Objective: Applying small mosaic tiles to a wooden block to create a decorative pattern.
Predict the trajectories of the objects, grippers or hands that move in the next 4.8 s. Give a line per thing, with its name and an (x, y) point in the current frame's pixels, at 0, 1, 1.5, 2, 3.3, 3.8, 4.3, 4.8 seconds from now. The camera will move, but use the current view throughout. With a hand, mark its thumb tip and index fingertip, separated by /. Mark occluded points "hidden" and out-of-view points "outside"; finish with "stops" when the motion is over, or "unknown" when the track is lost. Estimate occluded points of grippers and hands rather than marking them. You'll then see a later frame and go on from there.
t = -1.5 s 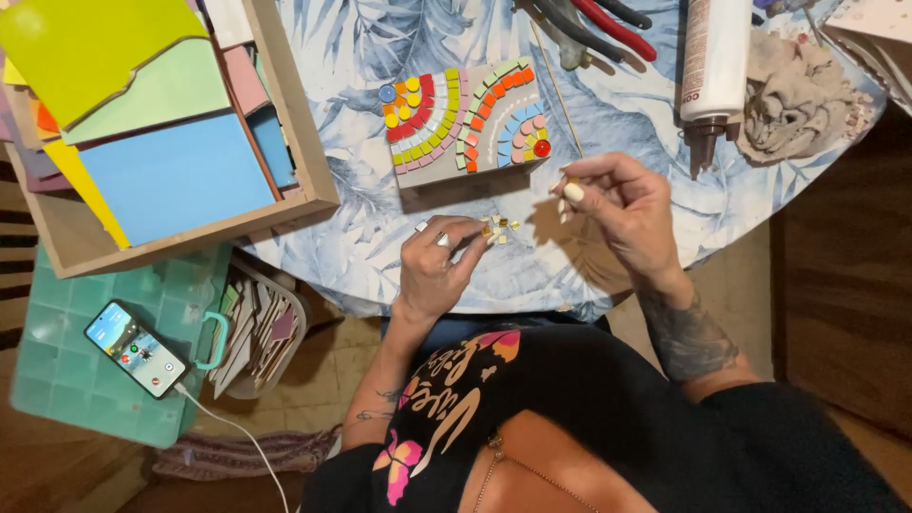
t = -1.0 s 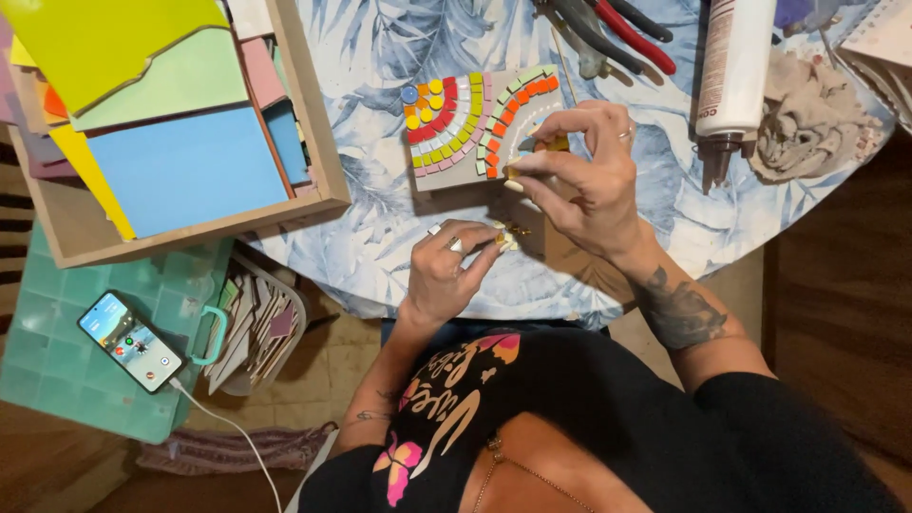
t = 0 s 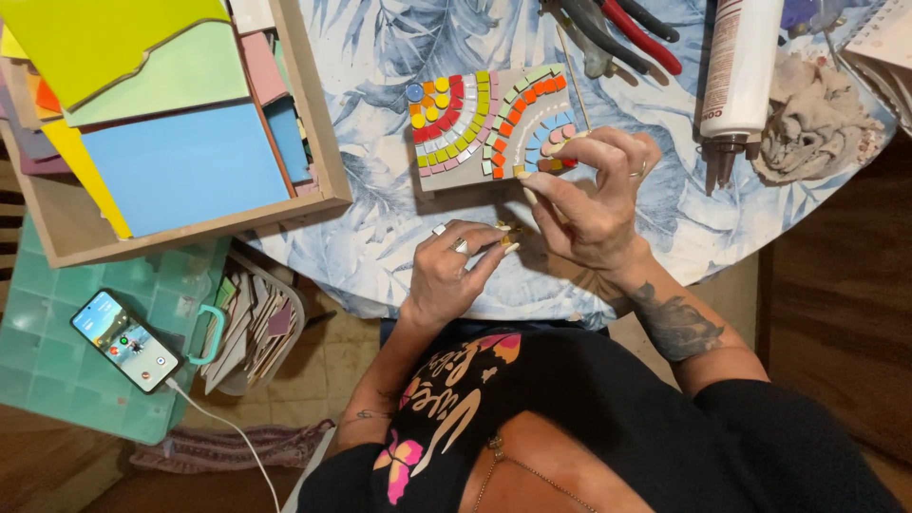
small gold mosaic tile: (506, 241) (505, 242) (505, 241) (505, 242) (553, 212) (569, 212) (553, 227) (550, 220)
left hand: (506, 242)/(503, 236) (504, 241)/(503, 235) (502, 242)/(502, 237) (504, 243)/(501, 238) (547, 219)/(547, 214) (526, 263)/(559, 211) (508, 252)/(553, 219) (504, 252)/(548, 217)
right hand: (528, 186)/(529, 183) (517, 179)/(527, 163) (523, 173)/(528, 165) (520, 176)/(525, 168) (552, 215)/(549, 219) (562, 216)/(576, 207) (558, 229)/(568, 220) (556, 220)/(565, 211)

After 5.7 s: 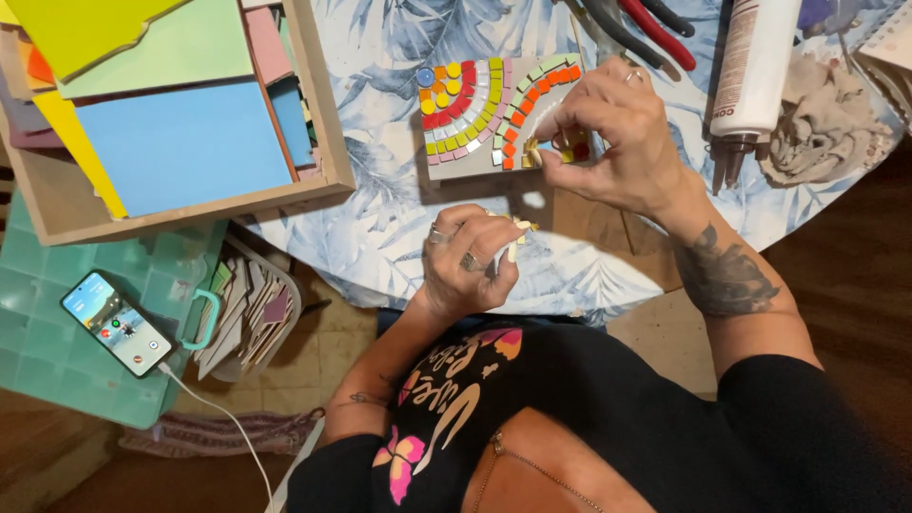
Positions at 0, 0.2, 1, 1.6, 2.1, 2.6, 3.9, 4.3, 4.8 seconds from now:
small gold mosaic tile: hidden hidden (539, 223) (539, 223) (539, 223) (539, 223) (539, 224) (553, 233) (555, 129)
left hand: (508, 251)/(518, 230) (504, 250)/(515, 229) (504, 249)/(511, 226) (503, 244)/(512, 225) (506, 248)/(512, 225) (506, 248)/(513, 225) (491, 240)/(493, 221) (488, 238)/(496, 225) (485, 240)/(487, 219)
right hand: (542, 142)/(547, 139) (551, 139)/(553, 133) (560, 143)/(536, 139) (566, 137)/(542, 137) (565, 138)/(544, 136) (560, 146)/(537, 142) (548, 233)/(553, 223) (565, 231)/(563, 225) (553, 126)/(567, 134)

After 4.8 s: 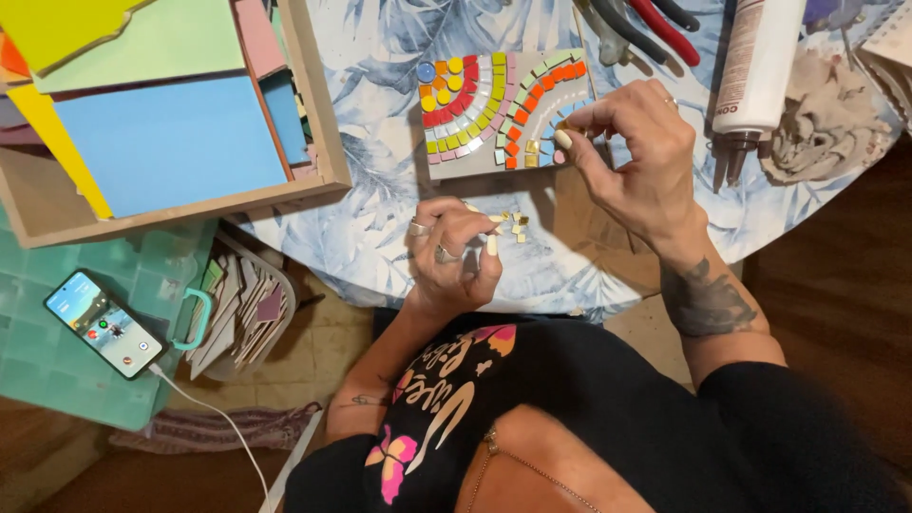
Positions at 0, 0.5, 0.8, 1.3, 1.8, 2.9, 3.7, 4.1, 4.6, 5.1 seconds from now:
small gold mosaic tile: (560, 130) (561, 129) (559, 128) (537, 128) stops
small gold mosaic tile: (523, 219) (523, 219) (523, 219) (523, 219) (523, 219) (523, 219) (589, 167) (543, 115) stops
right hand: (558, 127)/(572, 135) (568, 129)/(576, 116) (560, 130)/(569, 117) (554, 128)/(551, 106) (548, 137)/(539, 111) (553, 231)/(553, 226) (606, 179)/(601, 172) (558, 123)/(561, 99) (554, 123)/(550, 95) (555, 117)/(555, 87)

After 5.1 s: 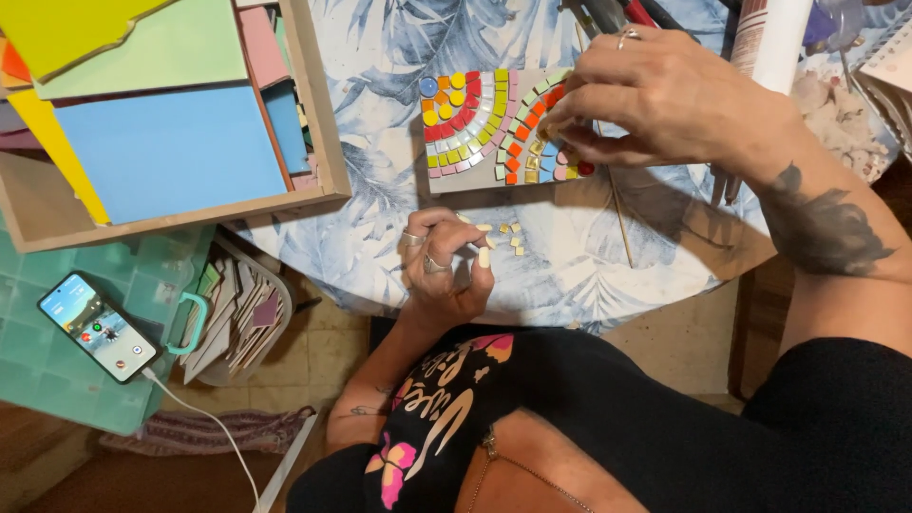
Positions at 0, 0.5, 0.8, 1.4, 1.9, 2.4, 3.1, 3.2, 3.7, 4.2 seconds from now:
wooden skewer: (620, 217) (620, 217) (620, 217) (620, 217) (599, 133) (896, 66) (752, 209) (749, 206) (729, 182) (729, 170)
left hand: (481, 258)/(480, 232) (485, 259)/(480, 234) (486, 259)/(481, 233) (485, 259)/(483, 233) (489, 251)/(487, 232) (530, 232)/(507, 172) (533, 247)/(524, 185) (533, 251)/(523, 185) (553, 204)/(479, 147) (540, 174)/(484, 134)
right hand: (558, 139)/(559, 110) (572, 145)/(555, 131) (572, 151)/(552, 133) (630, 98)/(614, 93) (641, 196)/(651, 198) (808, 132)/(775, 125) (646, 196)/(609, 188) (641, 196)/(605, 188) (633, 175)/(598, 170) (624, 169)/(592, 164)

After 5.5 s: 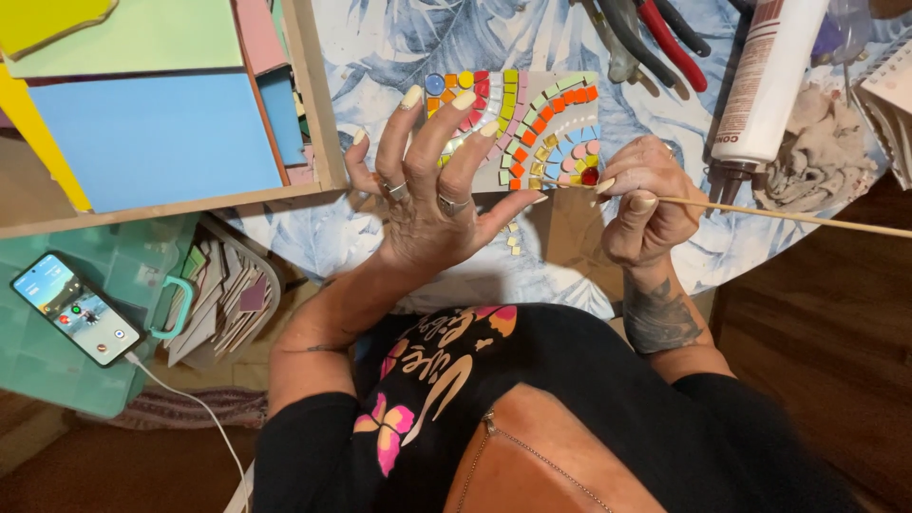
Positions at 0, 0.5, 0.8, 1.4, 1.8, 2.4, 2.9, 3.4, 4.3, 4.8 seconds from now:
right hand: (644, 196)/(607, 190) (639, 202)/(603, 193) (639, 203)/(603, 193) (651, 200)/(612, 191) (660, 189)/(625, 181) (641, 181)/(605, 172) (646, 179)/(606, 173) (658, 185)/(619, 179) (652, 188)/(614, 182) (645, 188)/(605, 181)

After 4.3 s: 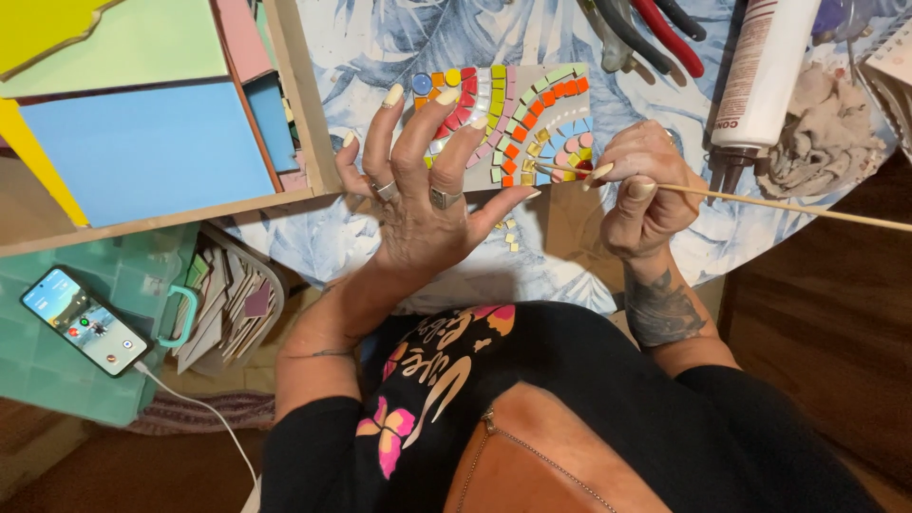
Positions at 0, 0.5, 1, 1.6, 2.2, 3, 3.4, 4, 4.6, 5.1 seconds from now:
wooden skewer: (732, 197) (731, 196) (729, 197) (736, 189) (738, 190) (727, 195) (734, 185) stops
right hand: (643, 180)/(605, 174) (636, 179)/(596, 174) (635, 182)/(596, 176) (644, 164)/(605, 157) (639, 164)/(599, 160) (631, 169)/(591, 159) (643, 163)/(605, 155) (640, 163)/(602, 159) (649, 146)/(613, 139) (646, 149)/(609, 138)

